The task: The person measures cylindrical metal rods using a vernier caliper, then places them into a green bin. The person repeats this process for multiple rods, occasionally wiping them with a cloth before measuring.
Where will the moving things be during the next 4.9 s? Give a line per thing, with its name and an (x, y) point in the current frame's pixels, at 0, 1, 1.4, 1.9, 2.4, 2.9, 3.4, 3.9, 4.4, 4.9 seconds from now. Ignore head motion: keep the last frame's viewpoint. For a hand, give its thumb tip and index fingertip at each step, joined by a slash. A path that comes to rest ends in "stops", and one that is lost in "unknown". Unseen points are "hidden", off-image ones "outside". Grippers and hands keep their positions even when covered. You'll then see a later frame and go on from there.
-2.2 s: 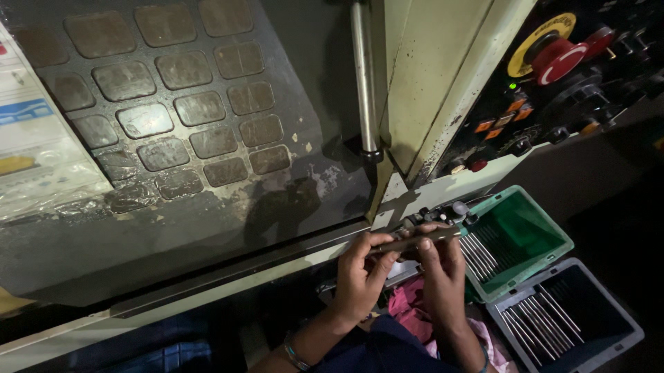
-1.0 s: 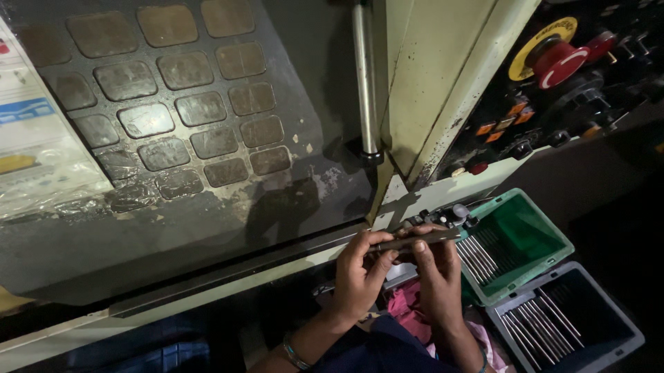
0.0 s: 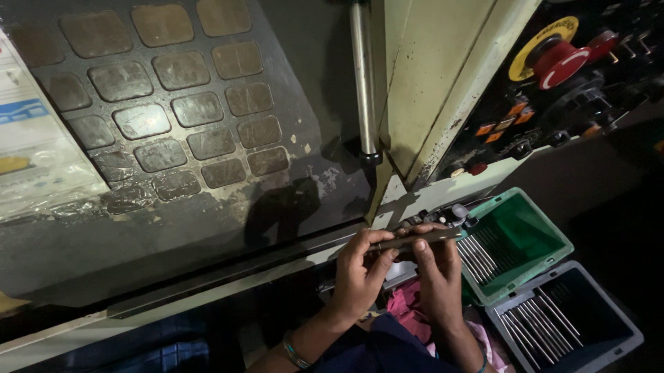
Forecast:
dull dark metal rod: (415, 239) (417, 238) (438, 245) (442, 248) (440, 249) (440, 250) (437, 247) (428, 230) (416, 184) (399, 165)
left hand: (395, 250)/(390, 237) (398, 248)/(393, 233) (416, 251)/(414, 238) (420, 256)/(416, 241) (417, 255)/(415, 244) (419, 257)/(416, 244) (416, 251)/(415, 239) (408, 234)/(406, 219) (386, 160)/(369, 133) (381, 150)/(374, 138)
right hand: (419, 242)/(417, 230) (422, 241)/(422, 227) (443, 249)/(443, 236) (444, 251)/(447, 238) (443, 254)/(444, 240) (442, 254)/(444, 241) (440, 250)/(441, 238) (426, 236)/(430, 222) (408, 185)/(413, 174) (387, 174)/(392, 165)

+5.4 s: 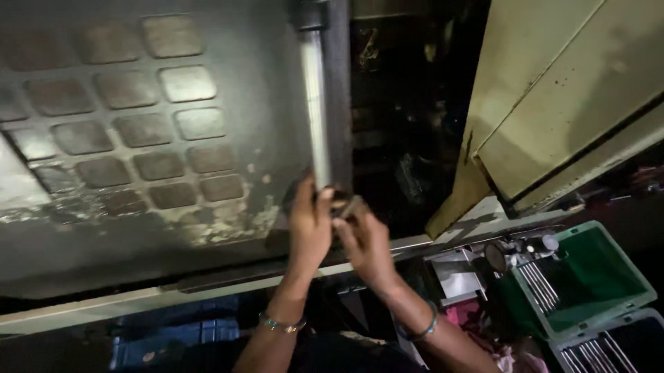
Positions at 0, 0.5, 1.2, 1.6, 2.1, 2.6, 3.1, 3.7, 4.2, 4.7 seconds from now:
grey sliding machine door with handle: (198, 123) (78, 135) outside stops
dull dark metal rod: (348, 208) (249, 226) (286, 215) (293, 149) (235, 122) (272, 109) (237, 123) (223, 123) (233, 118) (241, 116)
shiny machined metal rod: hidden hidden (236, 116) (236, 116) (257, 110) (273, 106) (271, 107) (258, 102) (249, 99) (254, 93)
left hand: (326, 190)/(324, 174) (217, 225)/(193, 195) (289, 237)/(263, 206) (304, 202)/(290, 174) (274, 168)/(255, 148) (259, 164)/(243, 147) (254, 168)/(235, 151) (249, 167)/(226, 149) (248, 156)/(231, 139) (257, 152)/(247, 135)
right hand: (337, 223)/(336, 209) (246, 247)/(240, 227) (278, 211)/(278, 204) (298, 145)/(300, 147) (244, 129)/(240, 123) (289, 117)/(282, 122) (276, 123)/(252, 129) (225, 111)/(222, 127) (248, 110)/(227, 113) (257, 109)/(235, 112)

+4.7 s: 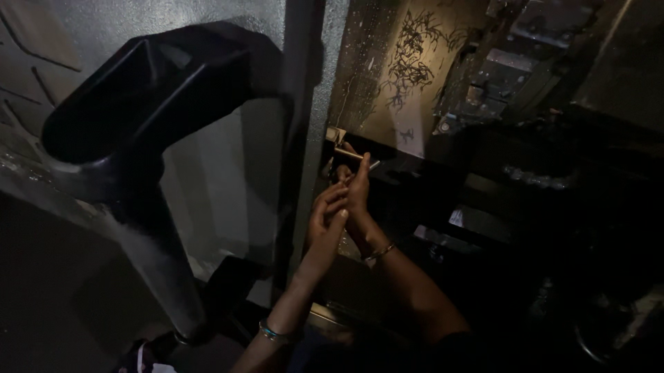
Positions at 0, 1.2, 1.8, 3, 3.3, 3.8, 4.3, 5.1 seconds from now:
grey sliding machine door with handle: (73, 166) (73, 166) (105, 167) (343, 204) (366, 206) stops
shiny machined metal rod: (370, 167) outside outside hidden hidden hidden hidden hidden
left hand: (345, 213)/(344, 187) (346, 344)/(361, 324) (182, 369)/(186, 320) outside/(473, 337) outside outside outside outside
right hand: (368, 155)/(345, 145) (371, 234)/(351, 223) (252, 279)/(245, 273) outside outside outside outside outside

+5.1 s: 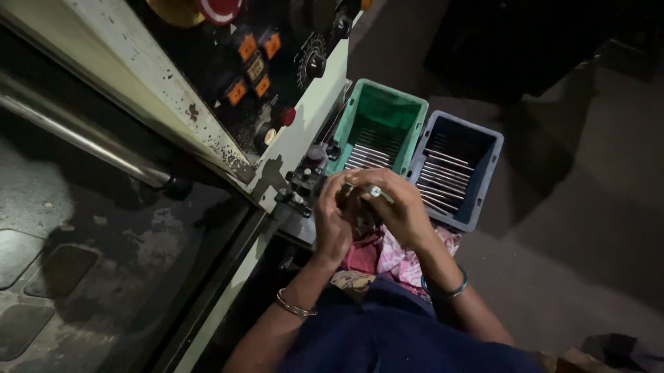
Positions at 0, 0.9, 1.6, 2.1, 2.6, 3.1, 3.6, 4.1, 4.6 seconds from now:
shiny machined metal rod: (373, 193) (365, 192) (371, 166) (348, 193) (307, 212) (303, 212) (299, 209) (302, 211) (305, 211)
left hand: (351, 193)/(354, 174) (369, 189)/(370, 172) (357, 188)/(360, 168) (302, 225)/(313, 214) (294, 249)/(289, 232) (291, 239)/(288, 228) (292, 230)/(293, 222) (299, 224)/(298, 219) (303, 220)/(300, 221)
right hand: (363, 197)/(357, 180) (367, 192)/(360, 175) (368, 178)/(360, 163) (343, 212)/(340, 198) (299, 235)/(294, 226) (300, 229)/(297, 226) (300, 235)/(297, 224) (300, 233)/(300, 221) (304, 228)/(303, 220)

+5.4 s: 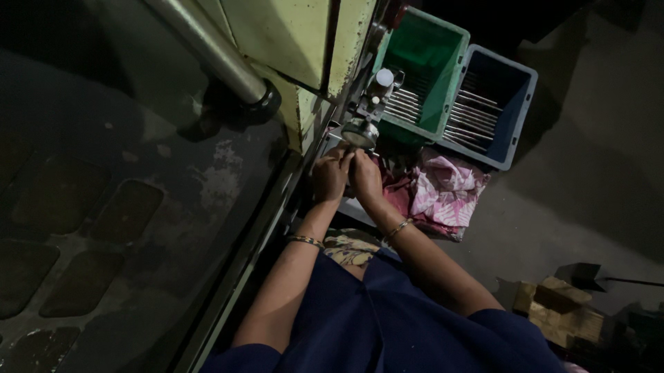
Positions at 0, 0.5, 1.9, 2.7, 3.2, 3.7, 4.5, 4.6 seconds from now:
left hand: (350, 152)/(344, 150) (349, 160)/(342, 158) (351, 156)/(341, 167) (354, 154)/(345, 155) stops
right hand: (354, 159)/(355, 156) (343, 176)/(345, 156) (349, 167)/(349, 152) (353, 163)/(350, 152) (350, 167)/(350, 154) (353, 163)/(351, 150) (350, 165)/(345, 154) (347, 169)/(345, 154)

